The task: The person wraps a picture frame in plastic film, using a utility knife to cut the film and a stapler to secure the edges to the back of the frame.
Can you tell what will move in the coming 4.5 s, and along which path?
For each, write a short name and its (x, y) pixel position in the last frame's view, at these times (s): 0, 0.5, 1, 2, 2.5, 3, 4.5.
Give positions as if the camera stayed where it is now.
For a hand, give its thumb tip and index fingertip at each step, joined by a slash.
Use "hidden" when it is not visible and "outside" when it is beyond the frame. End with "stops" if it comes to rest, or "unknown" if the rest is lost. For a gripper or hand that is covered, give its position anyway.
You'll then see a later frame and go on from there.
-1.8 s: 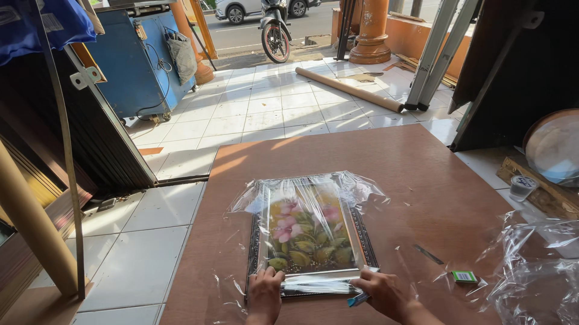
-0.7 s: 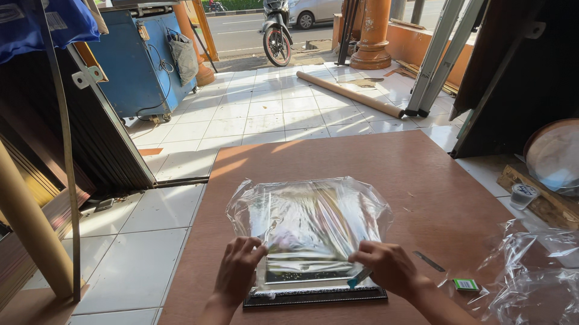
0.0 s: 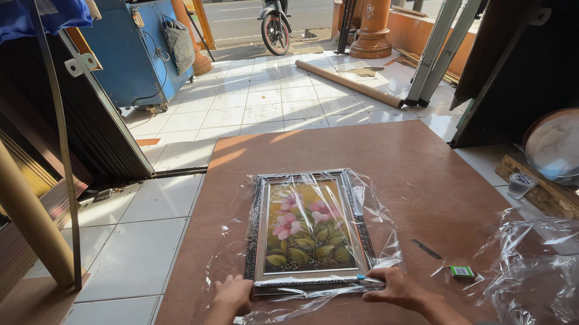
clear plastic film sheet: (308, 237) (311, 233) (311, 237) (317, 244) (317, 242) (314, 239) (311, 217)
small teal stapler: (369, 281) (385, 255) (401, 256) (444, 283) (337, 295) (336, 301) (330, 275)
left hand: (244, 302)/(250, 297) (297, 311)/(283, 263) (322, 324)/(319, 275) outside/(317, 276) outside/(320, 281) (308, 301)/(306, 290) (298, 275)/(301, 256)
right hand: (361, 298)/(365, 288) (392, 250)/(384, 255) (387, 269)/(402, 269) (467, 311)/(464, 299) (347, 290)/(330, 272) (341, 293)/(329, 287) (335, 274)/(322, 257)

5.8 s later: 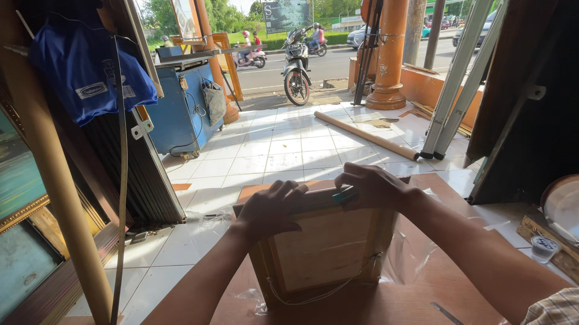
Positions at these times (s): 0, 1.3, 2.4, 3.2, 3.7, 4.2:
framed flower painting: (321, 246) (322, 244) (320, 241) (319, 242) (318, 242) (317, 234)
clear plastic film sheet: (339, 199) (328, 197) (324, 196) (324, 197) (320, 195) (319, 193)
small teal stapler: (344, 194) (353, 217) (344, 206) (339, 210) (338, 207) (338, 205)
left hand: (300, 227)/(300, 194) (296, 212)/(295, 209) (305, 201)/(301, 202) (315, 203)/(303, 204) (307, 200)/(305, 198) (309, 198)/(309, 199)
right hand: (343, 210)/(340, 186) (348, 205)/(342, 204) (337, 197)/(335, 192) (337, 206)/(341, 198) (332, 200)/(333, 191) (333, 194)/(329, 193)

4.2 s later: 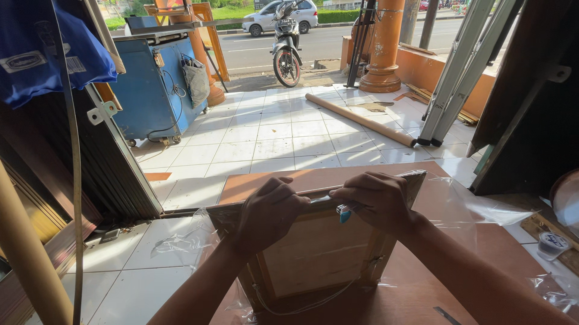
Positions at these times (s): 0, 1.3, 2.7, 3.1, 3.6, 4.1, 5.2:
clear plastic film sheet: (320, 197) (324, 193) (327, 184) stops
small teal stapler: (345, 212) (337, 218) (333, 197) (328, 194) (330, 200) (331, 199) (321, 198)
left hand: (307, 205)/(308, 205) (317, 194)/(306, 193) (317, 191)/(307, 192) (315, 189)/(307, 191) (307, 195)/(310, 190) (306, 193)/(309, 190) (310, 197)/(309, 191)
right hand: (338, 199)/(333, 197) (338, 199)/(341, 203) (335, 197)/(348, 191) (335, 195)/(353, 188) (336, 210)/(335, 192) (340, 208)/(335, 192) (326, 198)/(344, 191)

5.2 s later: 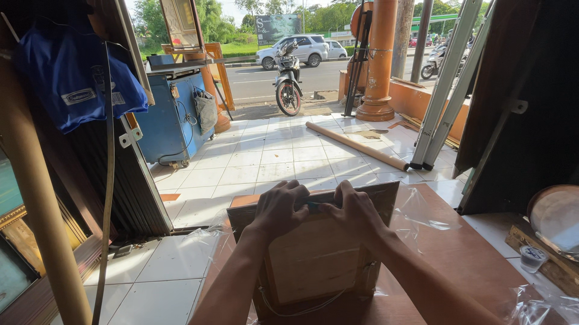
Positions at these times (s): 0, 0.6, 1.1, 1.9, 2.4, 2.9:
framed flower painting: (314, 253) (312, 248) (316, 228) (328, 273) (329, 280) (329, 280)
clear plastic film sheet: (320, 195) (323, 195) (338, 225) (328, 287) (327, 292) (332, 301)
small teal stapler: (317, 207) (361, 248) (398, 271) (396, 318) outside outside
left hand: (307, 206)/(307, 201) (307, 205)/(305, 203) (308, 229)/(304, 223) outside outside outside
right hand: (320, 206)/(336, 201) (367, 218)/(362, 230) (402, 229)/(399, 237) outside/(321, 324) outside outside

